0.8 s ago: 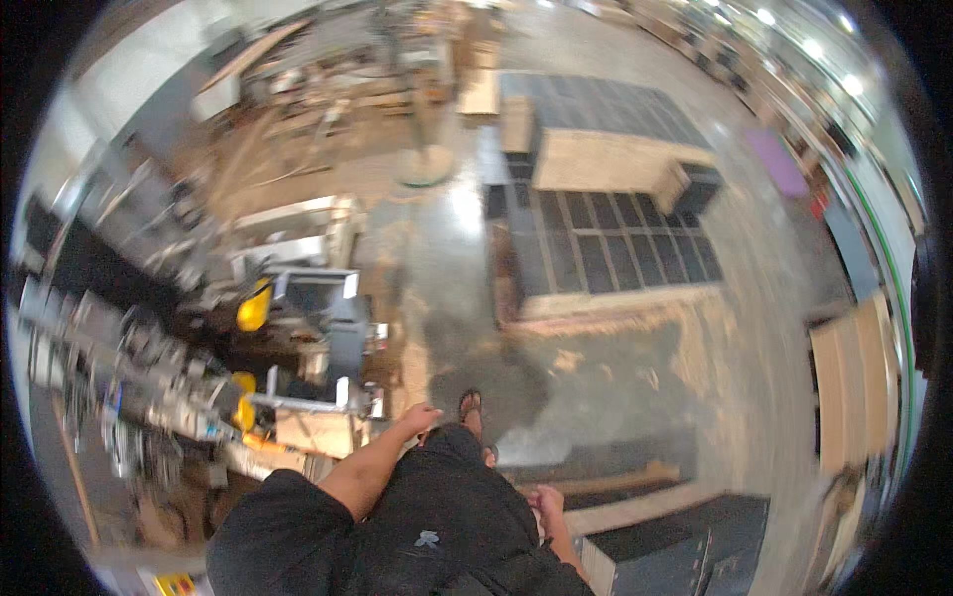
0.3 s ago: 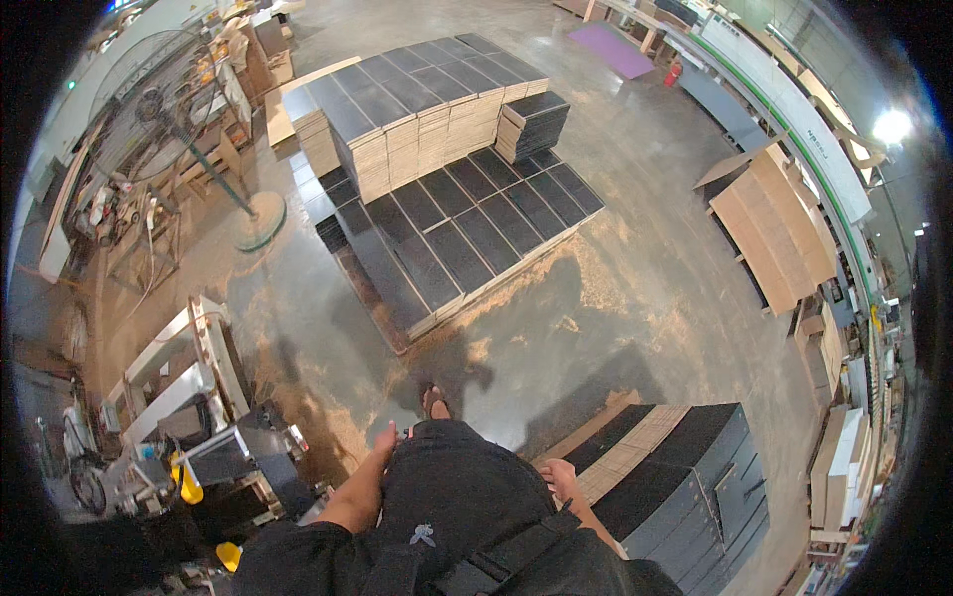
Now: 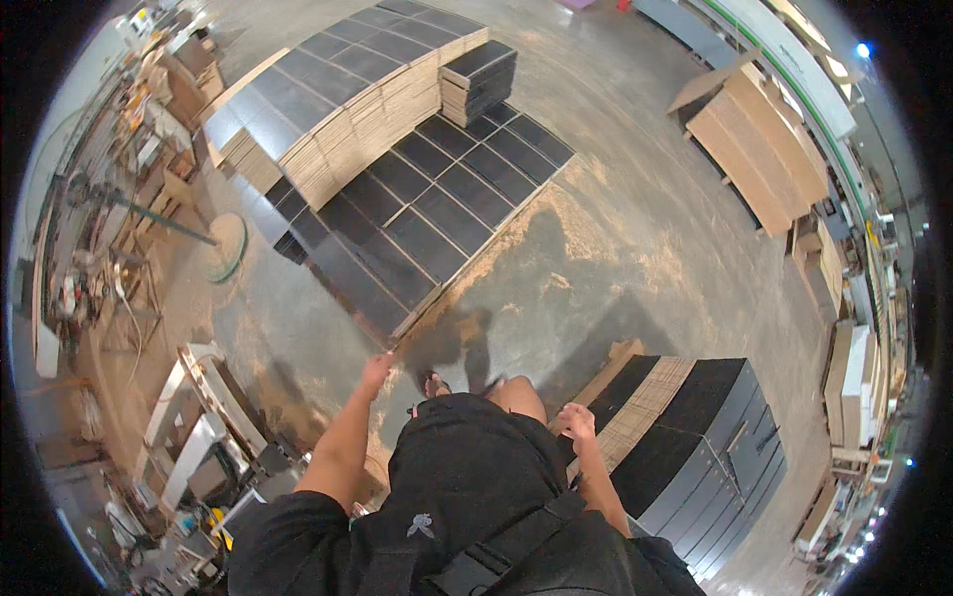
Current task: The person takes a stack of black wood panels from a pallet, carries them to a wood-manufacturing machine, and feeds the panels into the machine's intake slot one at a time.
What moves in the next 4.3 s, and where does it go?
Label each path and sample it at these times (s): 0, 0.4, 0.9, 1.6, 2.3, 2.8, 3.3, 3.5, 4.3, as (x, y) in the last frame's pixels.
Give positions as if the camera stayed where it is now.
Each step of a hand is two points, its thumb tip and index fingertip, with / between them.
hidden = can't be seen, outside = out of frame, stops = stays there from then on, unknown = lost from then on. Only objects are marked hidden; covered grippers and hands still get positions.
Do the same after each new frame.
stack of black wood panels: (479, 67) (479, 67) (479, 67) (479, 67) (482, 68) (483, 76) (495, 82) (495, 80) (530, 135)
left hand: (391, 352)/(394, 361) (435, 307)/(436, 320) (495, 240)/(493, 252) (481, 199)/(481, 211) (575, 199)/(580, 205) (563, 189)/(565, 200) (492, 93)/(496, 109) (475, 79)/(482, 85) (521, 122)/(494, 107)
right hand: (568, 408)/(565, 409) (579, 389)/(580, 389) (627, 240)/(624, 242) (597, 143)/(595, 149) (509, 53)/(511, 61) (515, 65)/(514, 72) (528, 76)/(526, 82) (531, 73)/(528, 76) (547, 75)/(557, 107)

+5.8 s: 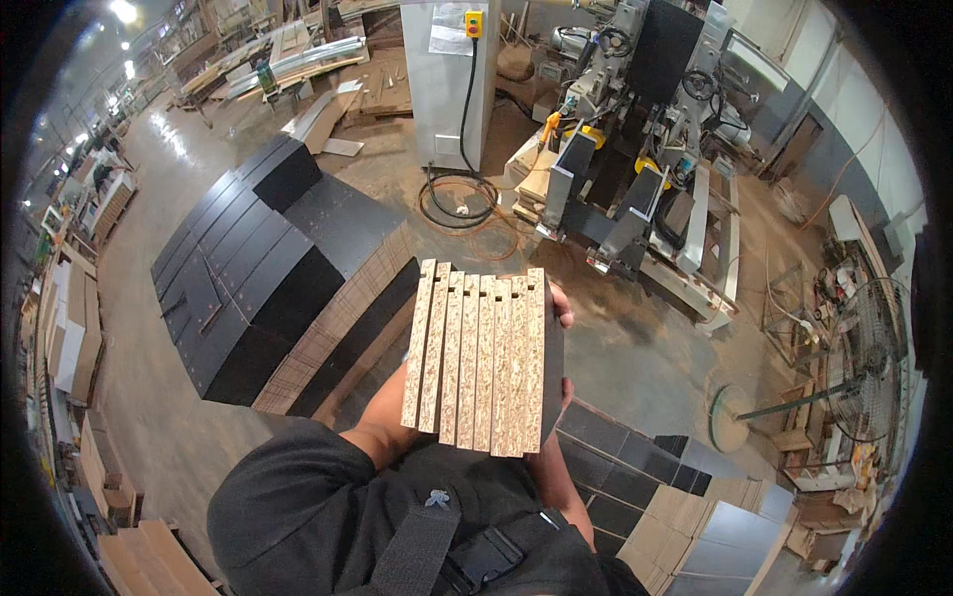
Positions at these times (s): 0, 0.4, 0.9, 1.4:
stack of black wood panels: (484, 358) (533, 317) (539, 302) (519, 178)
left hand: (511, 282)/(568, 288) (491, 241)/(517, 246) (469, 277)/(476, 288) (445, 206)/(466, 203)
right hand: (562, 379)/(531, 361) (607, 362)/(586, 342) (615, 311)/(612, 286) (621, 165)/(594, 153)

